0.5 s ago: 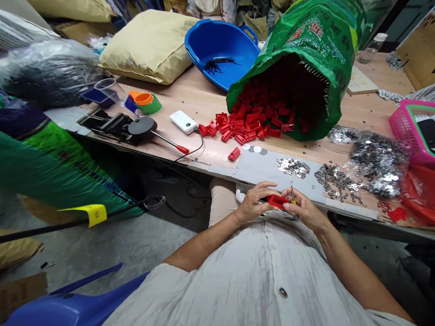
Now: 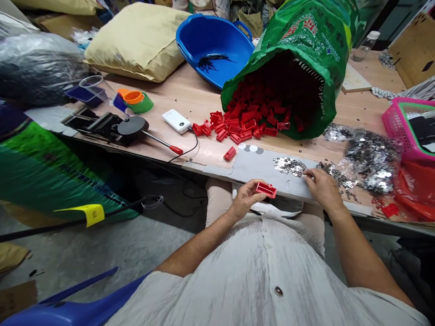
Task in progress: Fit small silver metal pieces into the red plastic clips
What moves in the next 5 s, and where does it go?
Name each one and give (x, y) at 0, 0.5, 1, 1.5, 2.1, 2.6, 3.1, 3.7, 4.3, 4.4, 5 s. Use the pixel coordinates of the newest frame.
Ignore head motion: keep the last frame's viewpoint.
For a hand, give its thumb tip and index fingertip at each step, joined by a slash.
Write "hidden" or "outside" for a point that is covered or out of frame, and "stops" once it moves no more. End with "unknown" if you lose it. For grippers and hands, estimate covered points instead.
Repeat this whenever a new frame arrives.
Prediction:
red plastic clip: (266, 189) (267, 190) (266, 186) (270, 186) (268, 183) (271, 186) (266, 179) (266, 179) (266, 178) (266, 178) (270, 189)
small yellow-handled screwdriver: (311, 175) (306, 174) (310, 173) (292, 187) (293, 188) (287, 189) (280, 185) (277, 185) (273, 185) (274, 185) (281, 192)
left hand: (268, 196)/(266, 186) (269, 194)/(267, 186) (269, 192)/(268, 183) (274, 194)/(274, 179) (270, 187)/(270, 174) (277, 196)/(275, 181) (269, 186)/(274, 174) (270, 186)/(274, 175) (269, 185)/(272, 177) (270, 186)/(272, 178) (268, 181)/(264, 188)
right hand: (305, 177)/(303, 175) (301, 175)/(303, 177) (304, 173)/(305, 172) (279, 189)/(281, 188) (280, 189)/(283, 190) (274, 192)/(281, 191) (279, 188)/(276, 183) (277, 187)/(273, 185) (275, 185)/(272, 186) (276, 186)/(272, 186) (278, 196)/(271, 183)

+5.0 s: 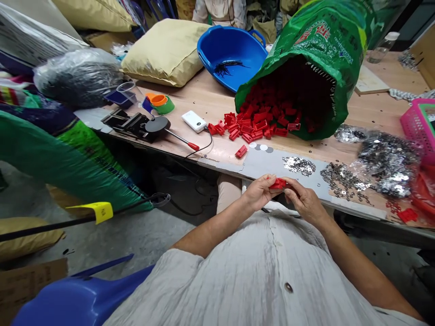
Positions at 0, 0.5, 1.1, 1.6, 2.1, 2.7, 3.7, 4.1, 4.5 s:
red plastic clip: (241, 151) (241, 151) (241, 151) (241, 151) (241, 151) (250, 154) (276, 174) (279, 183) (280, 186)
small yellow-handled screwdriver: (289, 187) (318, 188) (350, 189) (346, 183) (346, 185) (348, 187) (317, 174) (299, 178) (298, 181)
left hand: (277, 176)/(273, 183) (277, 181)/(276, 186) (274, 190)/(270, 189) (268, 182)/(268, 180) (240, 155)/(233, 144) (248, 158)/(250, 156) (274, 171)/(280, 165) (278, 175)/(283, 176) (279, 178)/(283, 180)
right hand: (286, 191)/(279, 179) (289, 190)/(279, 188) (341, 188)/(340, 186) (338, 183)/(337, 183) (336, 186)/(337, 186) (338, 186)/(339, 185) (308, 176)/(306, 173) (293, 178)/(288, 177) (292, 181)/(286, 183)

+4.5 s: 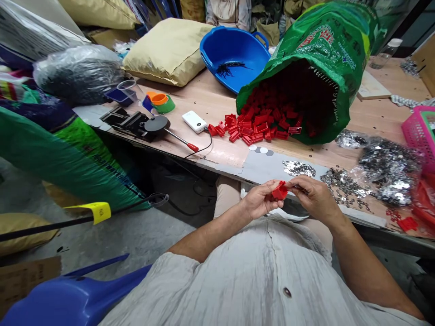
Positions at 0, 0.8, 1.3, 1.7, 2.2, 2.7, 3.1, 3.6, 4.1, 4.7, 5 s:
red plastic clip: (279, 191) (280, 189) (281, 191) (282, 192) (283, 193) (283, 190) (283, 191) (284, 194) (284, 193) (285, 197) (288, 193)
left hand: (279, 183)/(283, 186) (279, 182)/(284, 181) (280, 184)/(285, 184) (282, 185)/(286, 185) (284, 186)/(288, 186) (282, 185)/(287, 182) (282, 184)/(286, 182) (284, 186)/(288, 185) (284, 186)/(287, 183) (287, 188)/(291, 189) (295, 209)/(293, 188)
right hand: (292, 187)/(286, 189) (293, 188)/(288, 188) (293, 190)/(288, 190) (294, 192)/(289, 192) (295, 192)/(290, 193) (295, 189)/(295, 189) (292, 188)/(295, 192) stops

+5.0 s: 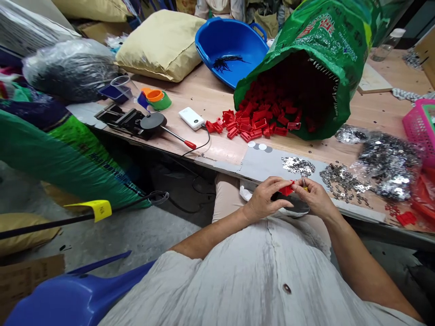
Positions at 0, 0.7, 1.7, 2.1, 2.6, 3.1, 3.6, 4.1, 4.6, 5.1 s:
red plastic clip: (287, 189) (283, 191) (276, 184) (270, 179) (271, 180) (270, 180) (270, 181) (271, 181) (272, 180) (276, 182)
small yellow-handled screwdriver: (304, 187) (301, 191) (295, 185) (307, 182) (317, 178) (298, 168) (295, 166) (300, 165) (305, 170) (295, 178)
left hand: (294, 205)/(292, 184) (289, 197)/(291, 188) (276, 187)/(276, 179) (263, 174)/(272, 178) (268, 178)/(269, 176) (273, 185)/(270, 175) (274, 186)/(272, 177) (275, 186)/(273, 177) (277, 185)/(274, 175) (283, 186)/(280, 177)
right hand: (292, 185)/(296, 190) (288, 190)/(294, 196) (290, 190)/(286, 186) (298, 182)/(295, 182) (304, 178)/(304, 179) (294, 171)/(292, 171) (291, 170)/(290, 170) (296, 167)/(295, 165) (297, 172)/(295, 172) (283, 176)/(284, 177)

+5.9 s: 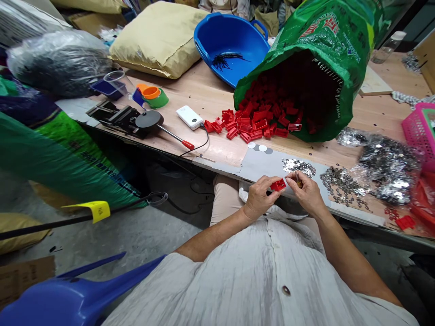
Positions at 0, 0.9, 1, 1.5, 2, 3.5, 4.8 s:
small yellow-handled screwdriver: (298, 181) (300, 181) (298, 184) (293, 183) (287, 187) (293, 192) (285, 192)
left hand: (284, 190)/(284, 180) (284, 190)/(282, 180) (284, 191)/(283, 181) (279, 187)/(281, 180) (275, 186)/(283, 177) (282, 194)/(282, 185) (274, 185)/(270, 190)
right hand: (287, 179)/(287, 182) (289, 179)/(291, 184) (287, 181)/(290, 185) (291, 183)/(284, 178) (286, 189)/(282, 186) (293, 196)/(288, 187) (287, 194)/(287, 197)

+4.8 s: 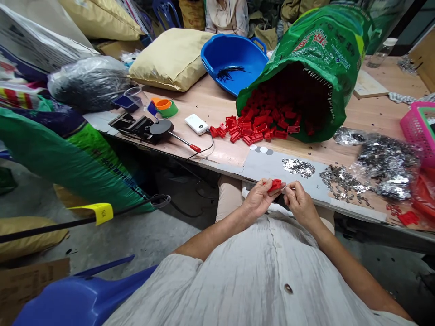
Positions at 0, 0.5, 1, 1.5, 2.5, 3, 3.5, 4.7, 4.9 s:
red plastic clip: (275, 186) (274, 188) (271, 196) hidden hidden hidden hidden hidden hidden
red plastic clip: hidden hidden hidden hidden (246, 139) (248, 150) (272, 173) (274, 180) (276, 182)
small yellow-handled screwdriver: (284, 187) (279, 193) (283, 195) (344, 193) (350, 194) (354, 194) (311, 182) (304, 180) (301, 181)
left hand: (273, 181)/(270, 185) (273, 186)/(267, 189) (271, 190)/(267, 196) (272, 193)/(266, 193) (246, 144)/(250, 140) (248, 146)/(246, 140) (278, 179)/(274, 166) (282, 188)/(277, 177) (284, 190)/(279, 179)
right hand: (286, 189)/(286, 193) (280, 190)/(282, 196) (286, 195)/(286, 200) (336, 191)/(336, 193) (336, 191)/(338, 193) (342, 187)/(342, 185) (296, 179)/(296, 180) (289, 180)/(289, 181) (286, 181)/(289, 183)

